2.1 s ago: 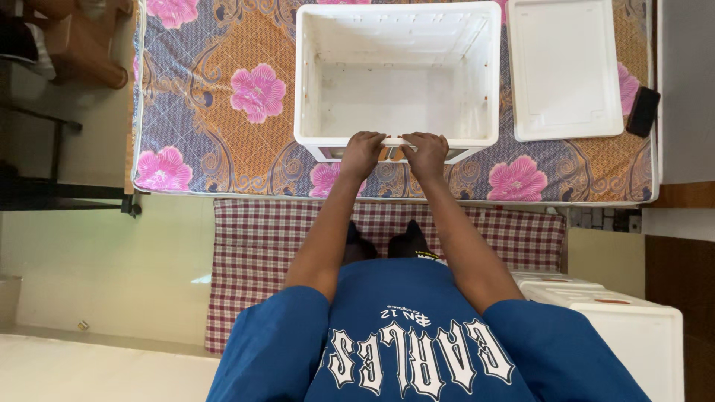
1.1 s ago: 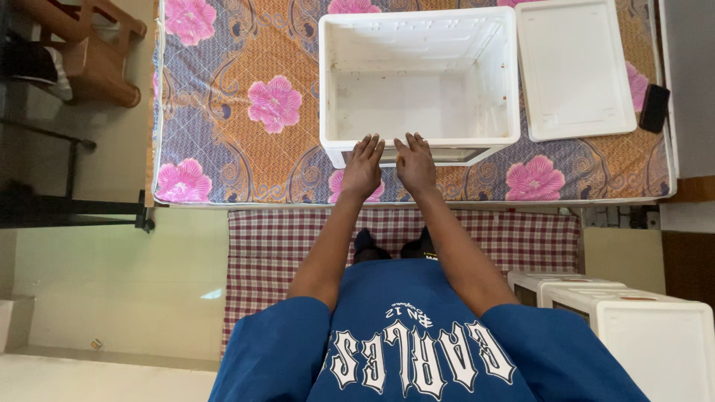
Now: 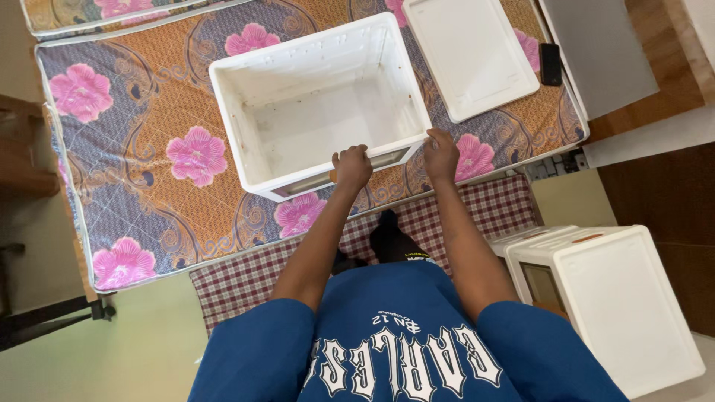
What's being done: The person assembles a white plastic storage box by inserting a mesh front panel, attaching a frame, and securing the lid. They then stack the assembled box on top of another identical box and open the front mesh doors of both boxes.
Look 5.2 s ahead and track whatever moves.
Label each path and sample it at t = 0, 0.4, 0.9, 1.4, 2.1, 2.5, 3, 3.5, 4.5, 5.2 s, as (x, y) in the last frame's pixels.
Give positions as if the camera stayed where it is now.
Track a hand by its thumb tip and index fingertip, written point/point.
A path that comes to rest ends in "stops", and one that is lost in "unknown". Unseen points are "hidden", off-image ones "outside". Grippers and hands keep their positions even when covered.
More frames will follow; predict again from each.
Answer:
left hand: (364, 154)/(366, 149) (400, 128)/(398, 126) (418, 109)/(412, 107) (431, 103)/(425, 101) (431, 101)/(427, 101) (433, 113)/(429, 113) (432, 110)/(428, 109) (394, 85)/(384, 75) (387, 86)/(374, 52) (339, 74)/(332, 40)
right hand: (427, 139)/(429, 130) (422, 125)/(422, 116) (425, 107)/(423, 104) (440, 99)/(438, 95) (438, 104)/(435, 101) (434, 88)/(434, 83) (434, 86)/(433, 80) (431, 64)/(439, 38) (405, 72)/(407, 47) (371, 61)/(370, 32)

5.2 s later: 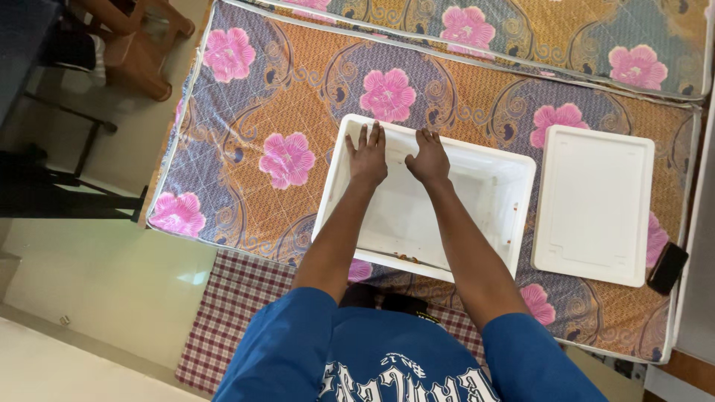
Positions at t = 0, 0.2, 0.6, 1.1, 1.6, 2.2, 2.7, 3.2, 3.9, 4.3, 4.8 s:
left hand: (375, 161)/(379, 128) (355, 150)/(353, 116) (347, 152)/(336, 115) (333, 151)/(331, 127) (314, 151)/(309, 144) (304, 148)/(299, 142) (296, 165)/(293, 159) (294, 171)/(290, 168) (297, 175)/(291, 170) (300, 187)/(296, 169) (340, 208)/(334, 190)
right hand: (410, 158)/(420, 131) (400, 148)/(410, 118) (386, 150)/(395, 116) (382, 158)/(390, 115) (324, 165)/(320, 136) (316, 172)/(305, 137) (300, 179)/(300, 157) (303, 185)/(302, 177) (319, 196)/(318, 189) (349, 217)/(351, 209) (373, 240)/(373, 233)

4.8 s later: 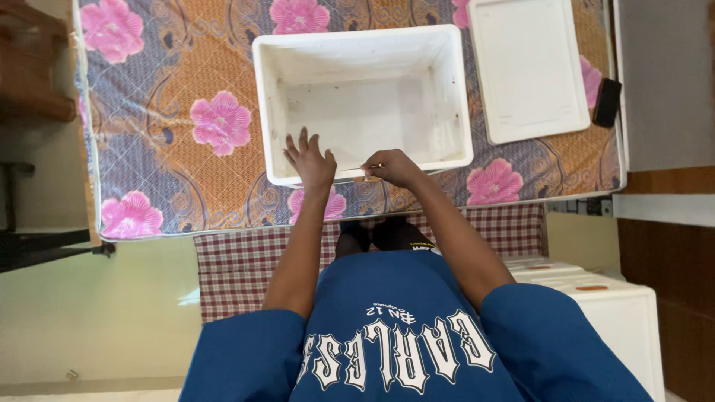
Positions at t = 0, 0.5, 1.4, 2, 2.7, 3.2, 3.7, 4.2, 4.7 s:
left hand: (326, 154)/(316, 138) (399, 161)/(401, 158) (449, 130)/(449, 124) (474, 115)/(460, 94) (376, 65)/(363, 53) (302, 66)/(291, 53) (302, 69)/(300, 68) (305, 65)/(298, 54) (308, 66)/(300, 50)
right hand: (366, 174)/(364, 168) (407, 170)/(407, 164) (469, 105)/(470, 98) (467, 81)/(467, 67) (415, 38)/(417, 11) (309, 54)/(307, 36) (303, 46)/(305, 47) (302, 51)/(307, 31) (303, 60)/(306, 18)

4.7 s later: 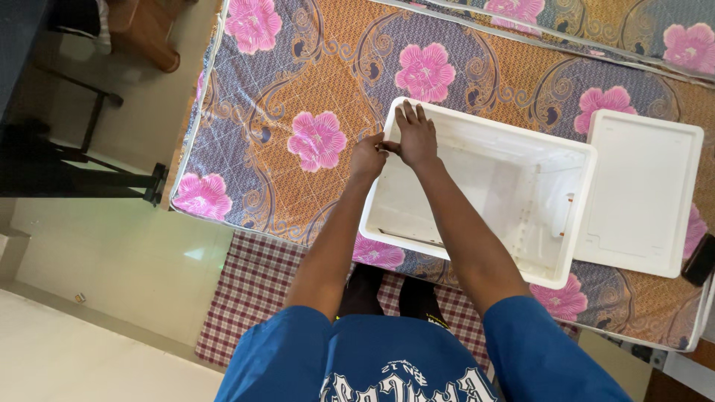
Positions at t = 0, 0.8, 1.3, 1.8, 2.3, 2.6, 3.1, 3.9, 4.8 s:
left hand: (385, 153)/(382, 133) (381, 163)/(376, 142) (369, 185)/(362, 171) (377, 221)/(374, 204) (436, 259)/(436, 252) (434, 270)/(434, 265) (417, 301)/(435, 274) (459, 338)/(456, 306) outside
right hand: (383, 147)/(399, 107) (454, 158)/(460, 119) (563, 194)/(568, 170) (565, 218)/(576, 192) (556, 243)/(565, 221) (522, 263)/(532, 251) (485, 301)/(503, 280) (561, 363)/(570, 341) outside

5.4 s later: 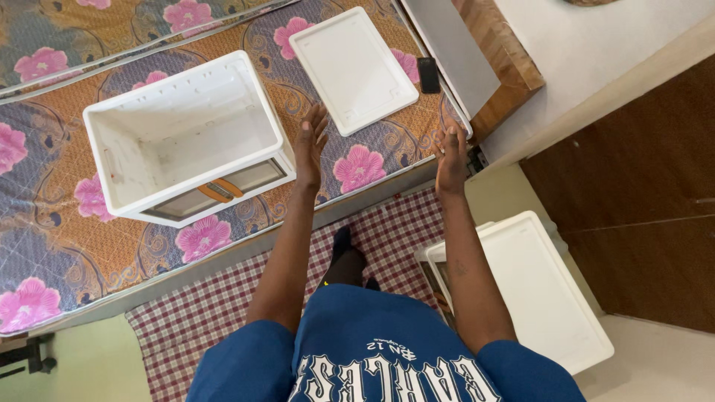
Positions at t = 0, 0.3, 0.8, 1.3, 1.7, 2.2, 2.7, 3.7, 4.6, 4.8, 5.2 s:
white plastic lid: (353, 70) (353, 70) (353, 70) (353, 70) (353, 70) (359, 68) (370, 67) (377, 72) (368, 88) (365, 74) (362, 63)
left hand: (307, 124)/(314, 106) (295, 116)/(304, 102) (315, 118)/(324, 111) (338, 103)/(341, 98) (336, 97)/(339, 97) (338, 92)/(340, 96) (346, 95)/(346, 98) (337, 124)/(335, 130) (343, 143)/(327, 137) (349, 136)/(330, 129) (358, 129)/(338, 117)
right hand: (455, 130)/(450, 117) (437, 117)/(432, 111) (437, 119)/(435, 119) (444, 116)/(432, 121) (409, 116)/(404, 122) (382, 130)/(394, 132) (395, 121)/(399, 123) (423, 111)/(424, 106) (442, 135)/(433, 127) (436, 150)/(431, 142) (418, 130)/(417, 124)

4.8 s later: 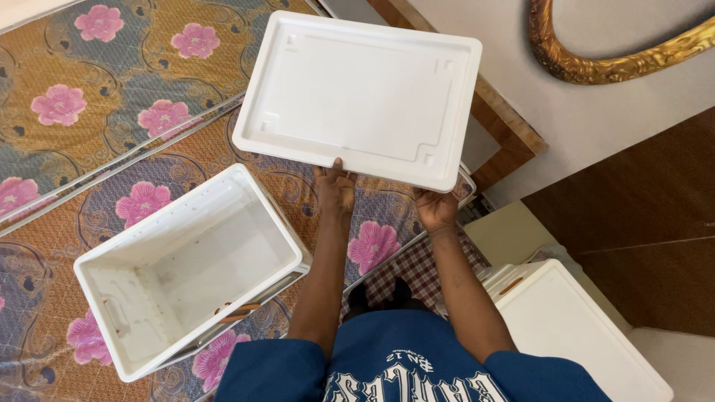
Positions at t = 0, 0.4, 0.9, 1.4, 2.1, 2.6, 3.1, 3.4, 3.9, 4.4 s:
white plastic lid: (359, 99) (357, 88) (343, 49) (321, 32) (245, 50) (215, 75) (214, 81) (215, 89) (210, 107) (206, 111)
left hand: (341, 163)/(320, 151) (352, 157)/(329, 140) (319, 131)/(301, 112) (278, 116)/(269, 108) (215, 128)/(204, 122) (180, 141)/(172, 136) (183, 142)/(174, 138) (183, 145)/(176, 142) (172, 161)/(183, 166) (166, 162)/(178, 172)
right hand: (443, 177)/(436, 165) (423, 160)/(421, 148) (419, 134)/(422, 116) (409, 111)/(402, 96) (337, 108)/(342, 98) (294, 119)/(300, 113) (281, 115)/(289, 109) (280, 120)/(287, 116) (293, 129)/(295, 131) (288, 130)/(300, 131)

